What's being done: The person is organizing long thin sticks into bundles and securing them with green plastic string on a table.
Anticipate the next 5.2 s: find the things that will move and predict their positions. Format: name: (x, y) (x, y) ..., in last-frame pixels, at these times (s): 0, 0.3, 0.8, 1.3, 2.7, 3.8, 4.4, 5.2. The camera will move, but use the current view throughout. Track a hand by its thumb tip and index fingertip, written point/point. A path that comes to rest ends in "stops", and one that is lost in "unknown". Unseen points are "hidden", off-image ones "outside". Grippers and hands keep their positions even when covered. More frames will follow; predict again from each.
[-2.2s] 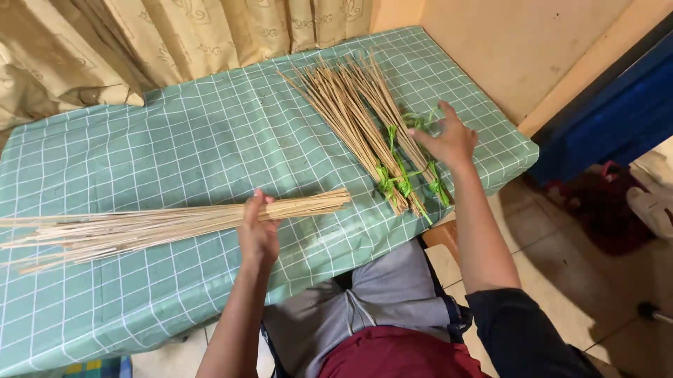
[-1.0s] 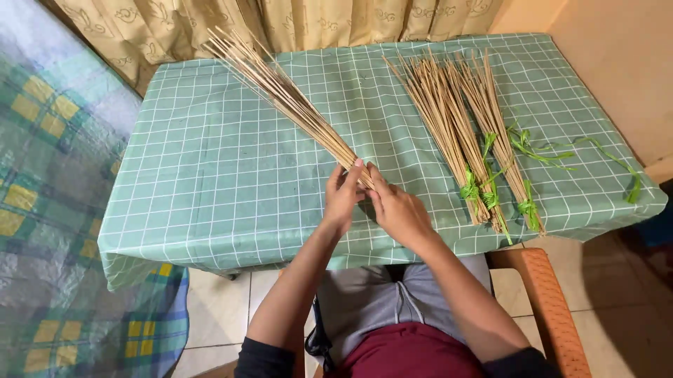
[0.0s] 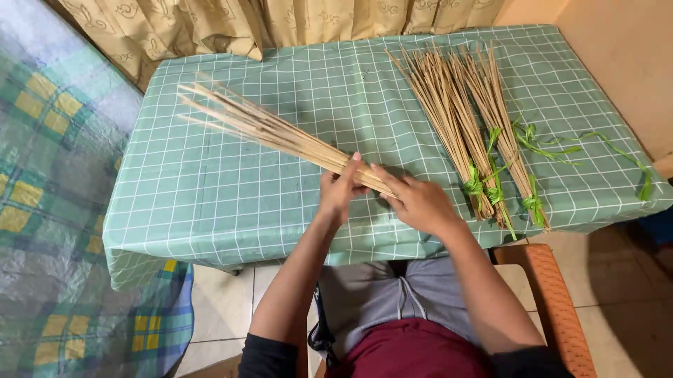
bundle of thin sticks: (294, 142) (362, 111) (410, 124) (411, 132) stops
bundle of thin sticks: (444, 129) (444, 129) (444, 129) (451, 131) (308, 146) (293, 193) stops
green plastic string: (474, 186) (474, 186) (474, 186) (474, 187) (403, 202) (420, 178) (399, 156) (494, 133)
left hand: (360, 156)/(358, 163) (350, 155)/(354, 153) (354, 161)/(357, 160) (357, 164)/(360, 164) (370, 162)/(379, 160) (386, 172)/(392, 175) (353, 157)/(362, 160) (356, 160)/(365, 162)
right hand: (386, 196)/(374, 168) (405, 188)/(405, 155) (417, 191)/(426, 166) (455, 193)/(476, 178) (391, 204)/(394, 189) (443, 176)/(437, 176) (423, 178)/(449, 148) (479, 150)/(503, 143)

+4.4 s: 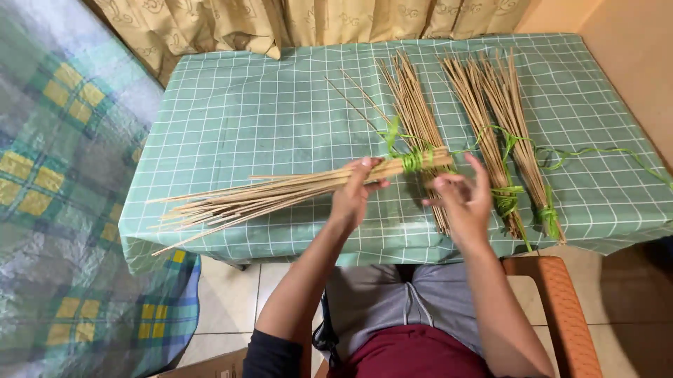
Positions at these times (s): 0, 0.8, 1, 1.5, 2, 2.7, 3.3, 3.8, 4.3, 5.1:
bundle of thin sticks: (305, 187) (306, 187) (302, 186) (303, 188) (296, 154) (422, 105) (435, 139) stops
green plastic string: (415, 161) (515, 141) (590, 128) (583, 146) (559, 159) stops
thin green plastic string: (477, 144) (477, 144) (477, 144) (477, 144) (477, 144) (477, 144) (477, 144) (485, 154) (498, 152) (553, 94)
left hand: (368, 158)/(377, 163) (371, 162)/(380, 165) (364, 159)/(370, 162) (379, 170)/(383, 175) (393, 184)/(394, 188) (390, 172)/(400, 173) (385, 172)/(392, 175) (382, 174)/(388, 178) (383, 180)/(388, 184) (383, 178)/(388, 184)
right hand: (439, 183)/(467, 155) (497, 158)/(524, 152) (572, 134)/(597, 134) (543, 147)/(601, 137) (407, 221)/(409, 183) (445, 187)/(454, 153) (455, 166)/(460, 157) (468, 144)/(469, 145) (487, 143)/(477, 142) (529, 195)/(540, 155)

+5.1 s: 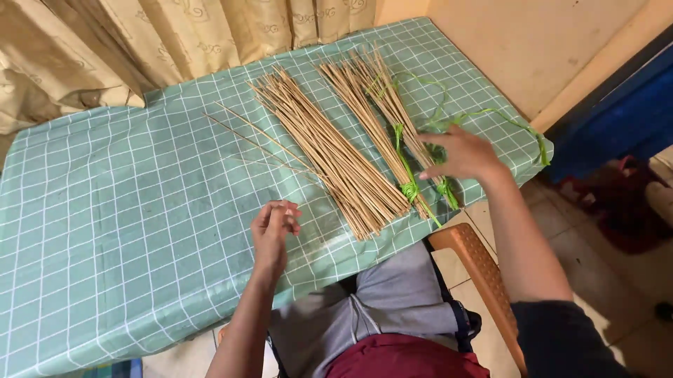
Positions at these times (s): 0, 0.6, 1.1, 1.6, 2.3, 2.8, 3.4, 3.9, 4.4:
bundle of thin sticks: (376, 136) (376, 136) (376, 136) (359, 132) (144, 200) (122, 226) (153, 240) (182, 250) (201, 219)
green plastic string: (442, 126) (447, 132) (456, 135) stops
green plastic string: (410, 191) (410, 191) (410, 191) (409, 157) (331, 212) (322, 223) (356, 190) (359, 181) (436, 116)
left hand: (285, 205)/(294, 208) (283, 204)/(293, 210) (280, 204)/(289, 208) (254, 199)/(285, 195) (277, 159)/(297, 161) (250, 179)/(265, 199) (248, 179)/(276, 182) (259, 183)/(280, 187) (224, 182)/(242, 188)
right hand: (419, 178)/(418, 137) (442, 144)/(443, 118) (408, 174)/(421, 174) (402, 173)/(416, 170) (327, 225)/(336, 205) (339, 227)/(334, 218) (381, 177)/(373, 180) (351, 189)/(355, 166) (432, 108)/(438, 108)

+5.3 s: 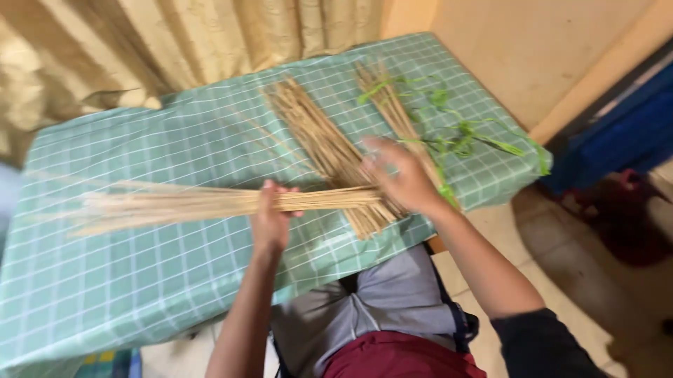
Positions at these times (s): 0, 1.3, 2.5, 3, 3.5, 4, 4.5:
bundle of thin sticks: (226, 203) (328, 140) hidden hidden hidden hidden hidden
bundle of thin sticks: (405, 131) (405, 131) (266, 136) (222, 218) (230, 229) (224, 224) (224, 229)
green plastic string: (447, 194) (447, 194) hidden (329, 179) (343, 167) (340, 171) (344, 174)
left hand: (267, 181)/(283, 192) (267, 189)/(278, 182) (296, 182)/(302, 173) (296, 188)/(296, 185) (300, 195)/(297, 191) (296, 195)/(295, 190) (313, 195)/(311, 195)
right hand: (361, 165)/(361, 144) (357, 171)/(367, 162) (336, 194)/(333, 183) (335, 186)/(342, 171) (352, 170)/(351, 172) (354, 180)/(355, 174) (361, 178)/(360, 169)

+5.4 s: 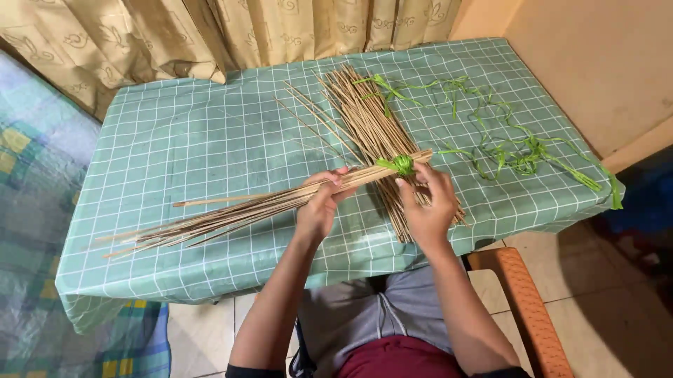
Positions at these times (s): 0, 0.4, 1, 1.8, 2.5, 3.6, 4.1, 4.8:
bundle of thin sticks: (279, 202) (281, 202) (281, 200) (277, 200) (263, 192) (242, 187) (259, 177) (298, 140)
green plastic string: (400, 165) (405, 164) (399, 171) (399, 175) (400, 181) (461, 152) (466, 64) (466, 64)
left hand: (340, 181)/(339, 179) (346, 183)/(345, 181) (339, 181)/(337, 178) (341, 179)/(338, 176) (334, 182)/(331, 178) (301, 177)/(298, 172) (326, 183)/(324, 180) (347, 169)/(333, 163)
right hand: (403, 180)/(413, 167) (406, 181)/(409, 178) (397, 186)/(405, 185) (406, 184)/(403, 184) (386, 195)/(408, 153) (465, 155)/(472, 142) (486, 114)/(528, 91) (358, 210)/(352, 179)

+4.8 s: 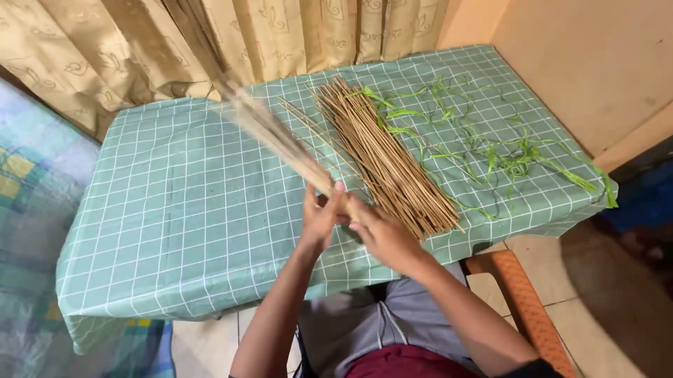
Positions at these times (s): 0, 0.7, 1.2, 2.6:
bundle of thin sticks: (294, 155) (355, 163) hidden hidden
thin green plastic string: (381, 103) (381, 103) (395, 120) (387, 88)
left hand: (343, 180)/(330, 175) (332, 199)/(337, 203) (319, 248)/(321, 254) (355, 158)/(337, 146)
right hand: (356, 221)/(349, 190) (398, 140)/(399, 137) (410, 118)/(393, 96) (381, 173)/(384, 160)

